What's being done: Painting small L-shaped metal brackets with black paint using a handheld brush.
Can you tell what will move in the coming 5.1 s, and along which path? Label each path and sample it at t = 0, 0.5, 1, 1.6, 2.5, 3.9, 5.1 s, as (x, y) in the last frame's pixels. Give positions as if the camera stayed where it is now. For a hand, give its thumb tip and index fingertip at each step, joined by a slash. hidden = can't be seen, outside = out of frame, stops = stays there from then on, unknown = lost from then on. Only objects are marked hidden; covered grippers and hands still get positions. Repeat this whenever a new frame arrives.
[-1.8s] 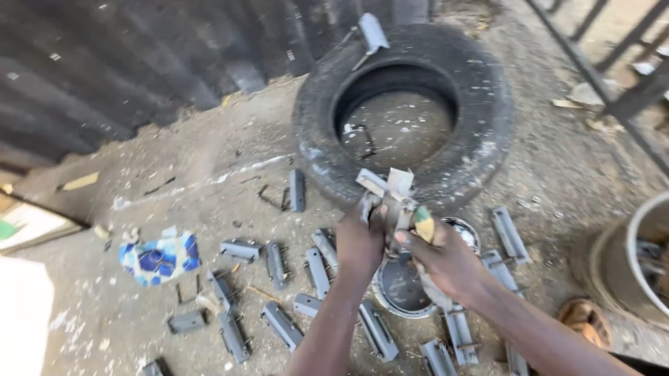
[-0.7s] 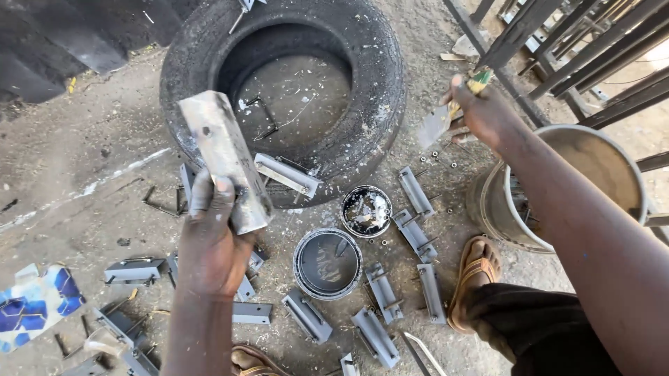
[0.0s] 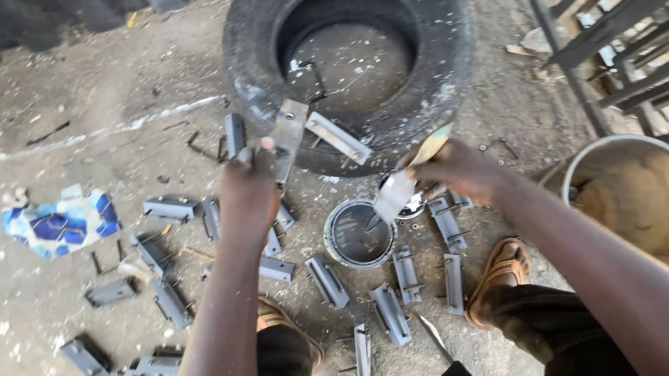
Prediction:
L-shaped metal bracket with holes: (286, 141) (244, 117) (242, 111) (268, 119) (255, 116) (363, 141) (363, 134)
paintbrush with green-tipped wooden handle: (411, 174) (374, 222) (364, 221) (366, 223) (365, 229) (456, 93) (474, 69)
left hand: (265, 158)/(279, 178) (247, 133)/(261, 145) (254, 142)/(265, 152) (249, 137)/(268, 150) (238, 137)/(259, 136) (350, 165)/(328, 147) (336, 160)/(342, 157)
right hand: (407, 174)/(404, 163) (381, 230)/(381, 223) (364, 231)/(368, 234) (369, 231)/(373, 236) (368, 240)/(375, 241) (461, 96)/(465, 96) (468, 79)/(464, 73)

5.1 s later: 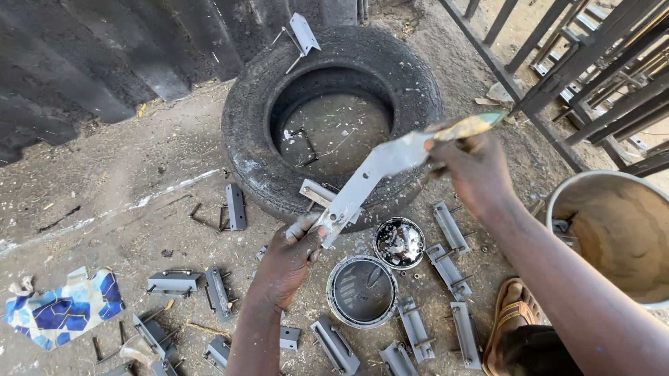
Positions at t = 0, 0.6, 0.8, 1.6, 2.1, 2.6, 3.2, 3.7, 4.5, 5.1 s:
L-shaped metal bracket with holes: (348, 201) (341, 188) (340, 187) (349, 190) (342, 190) (348, 196) (361, 198) (333, 180) (317, 175) (312, 165)
paintbrush with green-tipped wooden handle: (434, 139) (396, 184) (366, 233) (396, 191) (398, 188) (390, 203) (458, 128) (383, 209) (385, 229) (388, 196)
left hand: (325, 227)/(331, 222) (317, 220)/(324, 209) (316, 219)/(325, 217) (318, 220)/(327, 218) (310, 217)/(309, 237) (312, 221)/(327, 230) (325, 222)/(344, 224) (318, 217)/(323, 215) (302, 216)/(310, 210) (298, 210)/(307, 201)
right hand: (430, 147)/(426, 143) (406, 204)/(381, 177) (374, 235)/(347, 233) (397, 198)/(388, 184) (398, 196)/(388, 181) (385, 218)/(372, 202) (448, 135)/(447, 121) (380, 223)/(359, 202) (377, 247)/(358, 228) (397, 203)/(383, 186)

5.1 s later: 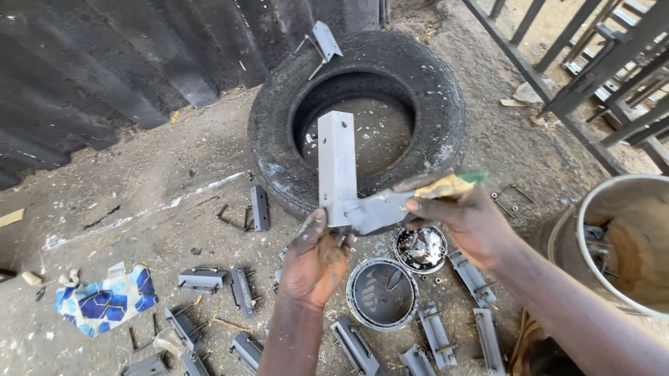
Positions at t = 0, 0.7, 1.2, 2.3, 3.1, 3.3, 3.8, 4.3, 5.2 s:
L-shaped metal bracket with holes: (337, 169) (383, 184) (398, 202) (388, 212) (377, 226) (376, 225) (373, 224) (376, 216) (304, 176)
paintbrush with green-tipped wooden handle: (411, 200) (435, 201) (462, 160) (472, 141) (408, 233) (402, 241) (400, 238) (392, 242) (405, 249)
left hand: (322, 212)/(331, 204) (359, 230)/(361, 220) (373, 232)/(381, 243) (357, 240)/(356, 243) (365, 247)/(361, 233) (360, 256)/(365, 236) (365, 262)/(363, 242) (359, 226)/(372, 240) (289, 220)/(305, 219)
right hand: (420, 207)/(406, 190) (427, 211)/(409, 200) (460, 176)/(449, 157) (469, 157)/(466, 131) (389, 242)/(386, 244) (391, 257)/(379, 245) (395, 245)/(386, 238) (387, 246)/(375, 236) (392, 249)/(398, 244)

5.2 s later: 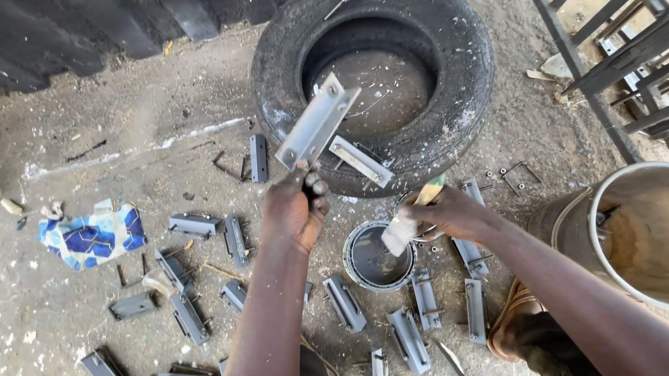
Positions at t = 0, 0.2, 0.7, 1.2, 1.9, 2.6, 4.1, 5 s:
L-shaped metal bracket with holes: (318, 123) (301, 126) (295, 133) (313, 136) (322, 141) (406, 159) (342, 139) (346, 143)
paintbrush with green-tipped wooden handle: (414, 214) (394, 234) (381, 245) (409, 244) (423, 197) (452, 140) (380, 245) (408, 232)
left hand: (297, 171)/(315, 172) (289, 158)/(305, 163) (282, 159)/(298, 167) (298, 163)/(314, 171) (304, 167)/(315, 175) (381, 172)/(381, 185) (323, 171)/(331, 174) (327, 171)/(336, 179)
right hand: (402, 213)/(406, 209) (392, 241)/(390, 233) (373, 253)/(379, 249) (401, 247)/(409, 244) (423, 195)/(426, 186) (450, 138)/(445, 137) (379, 251)/(380, 249) (413, 244)/(408, 230)

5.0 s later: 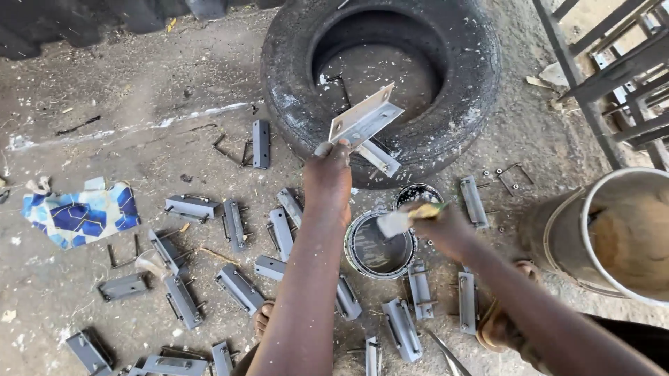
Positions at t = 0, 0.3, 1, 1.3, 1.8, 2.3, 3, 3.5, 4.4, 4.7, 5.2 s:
L-shaped metal bracket with holes: (365, 119) (360, 117) (371, 125) (401, 146) (435, 144) (421, 147) (415, 144) (408, 161) (402, 162) (414, 154) (406, 157)
paintbrush with green-tipped wooden handle: (409, 217) (377, 239) (454, 186) (479, 144) (486, 133) (528, 112) (533, 116) (493, 130) (442, 142) (467, 130) (436, 144)
left hand: (344, 146)/(352, 155) (341, 142)/(352, 148) (348, 141)/(339, 145) (379, 162)/(385, 169) (409, 161)/(404, 174) (391, 158)/(388, 171) (380, 162)/(374, 170) (368, 167)/(378, 180) (386, 171)/(383, 187) (385, 162)/(382, 177) (395, 165)/(385, 180)
right hand: (414, 229)/(409, 216) (372, 243)/(378, 240) (460, 187)/(457, 183) (490, 143)/(477, 133) (495, 133)/(493, 131) (520, 123)/(513, 114) (533, 115)/(531, 111) (490, 140)/(482, 122) (435, 155)/(426, 137) (472, 145)/(463, 130) (432, 154)/(428, 138)

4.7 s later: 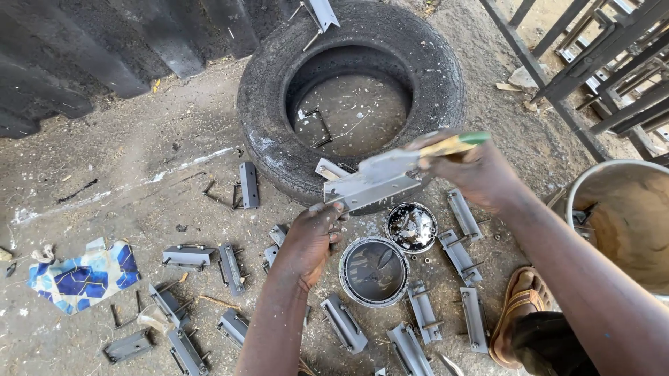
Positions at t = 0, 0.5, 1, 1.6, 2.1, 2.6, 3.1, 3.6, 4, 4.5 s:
L-shaped metal bracket with holes: (370, 188) (364, 191) (363, 189) (361, 178) (364, 185) (366, 177) (361, 173) (358, 170) stops
paintbrush with green-tipped wooden handle: (421, 157) (389, 177) (389, 177) (436, 137) (389, 163) (443, 133) (422, 149) (414, 160) (414, 174) (415, 179)
left hand: (343, 200)/(344, 214) (354, 201)/(348, 216) (355, 199)/(347, 213) (342, 195)/(334, 208) (355, 203)/(345, 214) (335, 202)/(337, 212) stops
right hand: (429, 171)/(418, 157) (386, 186)/(381, 171) (403, 190)/(393, 179) (436, 152)/(430, 137) (393, 183)/(389, 168) (446, 152)/(442, 135) (432, 166)/(417, 152) (419, 180)/(402, 166) (424, 185)/(402, 170) (416, 186)/(396, 174)

